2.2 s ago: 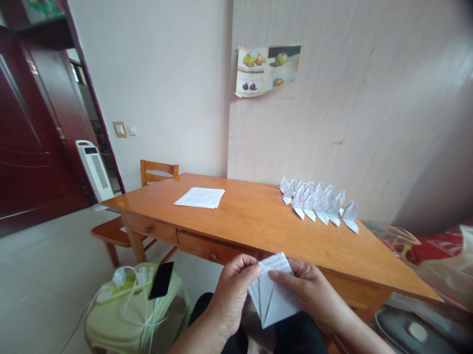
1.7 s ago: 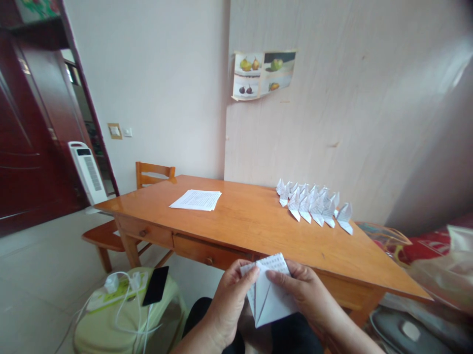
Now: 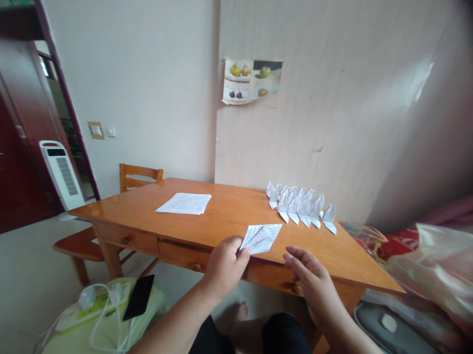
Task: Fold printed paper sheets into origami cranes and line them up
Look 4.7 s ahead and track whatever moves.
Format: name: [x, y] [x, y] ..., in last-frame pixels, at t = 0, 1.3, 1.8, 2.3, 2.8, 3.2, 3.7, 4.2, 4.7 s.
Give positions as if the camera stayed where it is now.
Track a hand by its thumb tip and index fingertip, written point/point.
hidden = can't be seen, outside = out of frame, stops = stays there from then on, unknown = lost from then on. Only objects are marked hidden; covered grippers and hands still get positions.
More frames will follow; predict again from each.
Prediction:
right hand: [287, 254]/[286, 250] [277, 261]/[274, 257] [277, 257]/[274, 258] [275, 243]/[279, 254] stops

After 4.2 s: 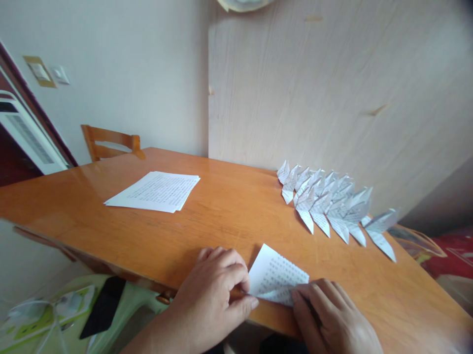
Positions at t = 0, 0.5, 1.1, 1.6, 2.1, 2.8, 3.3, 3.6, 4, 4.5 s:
left hand: [252, 303]/[246, 295] [256, 291]/[246, 296] [253, 286]/[245, 291] [250, 285]/[245, 291] [242, 286]/[244, 292] [242, 288]/[246, 292] [251, 289]/[246, 292] [257, 284]/[245, 293] [253, 287]/[245, 292] [250, 288]/[247, 289]

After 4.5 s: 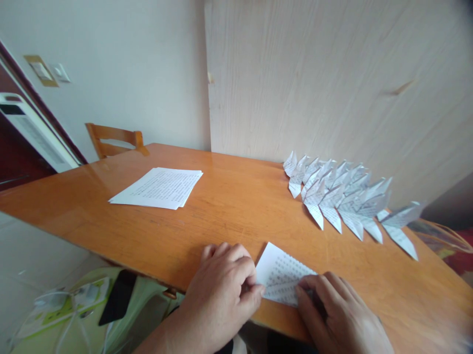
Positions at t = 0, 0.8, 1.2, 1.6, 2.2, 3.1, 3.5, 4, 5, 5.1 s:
left hand: [255, 287]/[251, 289] [261, 314]/[271, 300] [262, 315]/[271, 297] [257, 315]/[271, 298] [281, 328]/[296, 306] [296, 343]/[301, 306] [298, 348]/[303, 307] [297, 352]/[306, 309] outside/[297, 306] outside/[294, 304]
right hand: [302, 292]/[303, 299] [300, 293]/[302, 298] [300, 292]/[302, 295] [300, 293]/[302, 296] [300, 289]/[302, 298] [310, 290]/[304, 292] [324, 322]/[307, 302] [319, 343]/[303, 317] outside/[294, 286] outside/[294, 286]

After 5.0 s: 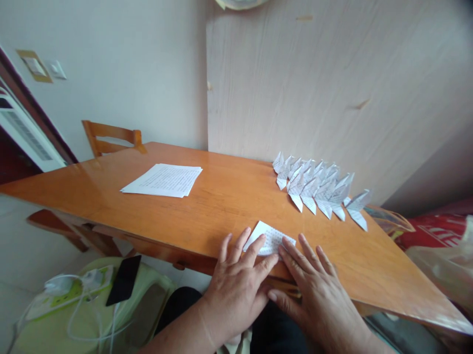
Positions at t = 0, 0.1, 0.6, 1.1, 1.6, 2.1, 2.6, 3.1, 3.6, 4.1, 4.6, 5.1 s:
partly folded printed paper: [268, 240] [269, 240] [268, 242] [268, 243] [267, 241] [270, 241] [270, 241] [270, 240] [270, 241] [273, 241] [275, 242] [280, 251]
left hand: [275, 289]/[279, 257] [271, 288]/[277, 256] [255, 286]/[271, 255] [245, 283]/[261, 255] [230, 277]/[247, 254] [266, 289]/[274, 260] [271, 290]/[276, 260] [275, 293]/[278, 260] [274, 292]/[277, 260] [279, 295]/[278, 259] [273, 293]/[280, 262] [287, 300]/[291, 271]
right hand: [275, 293]/[278, 248] [275, 292]/[278, 248] [275, 292]/[280, 248] [277, 291]/[281, 248] [276, 291]/[280, 248] [275, 290]/[279, 248] [281, 285]/[283, 246] [283, 286]/[279, 249] [282, 286]/[281, 249] [290, 293]/[289, 263] [281, 287]/[284, 251] [311, 287]/[298, 259]

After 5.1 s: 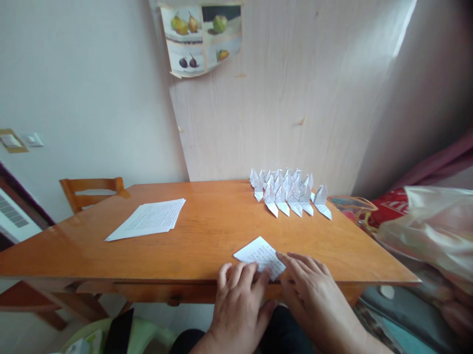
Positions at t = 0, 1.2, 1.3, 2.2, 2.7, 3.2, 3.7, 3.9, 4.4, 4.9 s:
partly folded printed paper: [260, 258] [256, 267] [256, 268] [251, 268] [244, 265] [246, 267] [244, 265] [243, 262] stops
left hand: [273, 302]/[272, 273] [232, 281]/[247, 273] [241, 290]/[250, 269] [250, 288]/[245, 279] [240, 279]/[241, 280] [250, 287]/[240, 281] [249, 281]/[240, 275] [246, 275]/[240, 278] [237, 263]/[236, 271] [237, 263]/[235, 272]
right hand: [289, 282]/[275, 260] [281, 298]/[268, 272] [280, 297]/[267, 273] [272, 286]/[259, 273] [262, 290]/[253, 274] [272, 266]/[259, 259] [274, 264]/[259, 255] [276, 263]/[262, 252] [279, 261]/[264, 247] [278, 268]/[262, 260]

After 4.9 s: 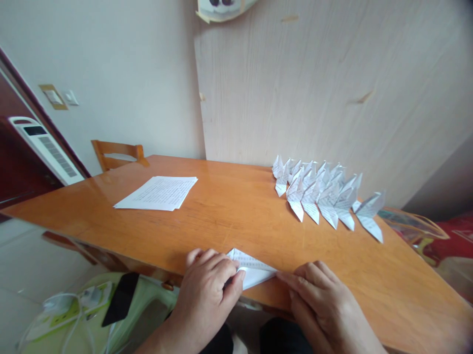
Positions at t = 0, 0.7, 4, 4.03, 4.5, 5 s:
left hand: [241, 272]/[237, 282] [241, 270]/[237, 282] [240, 294]/[243, 284] [240, 294]/[243, 284] [241, 294]/[244, 286] [248, 301]/[256, 275]

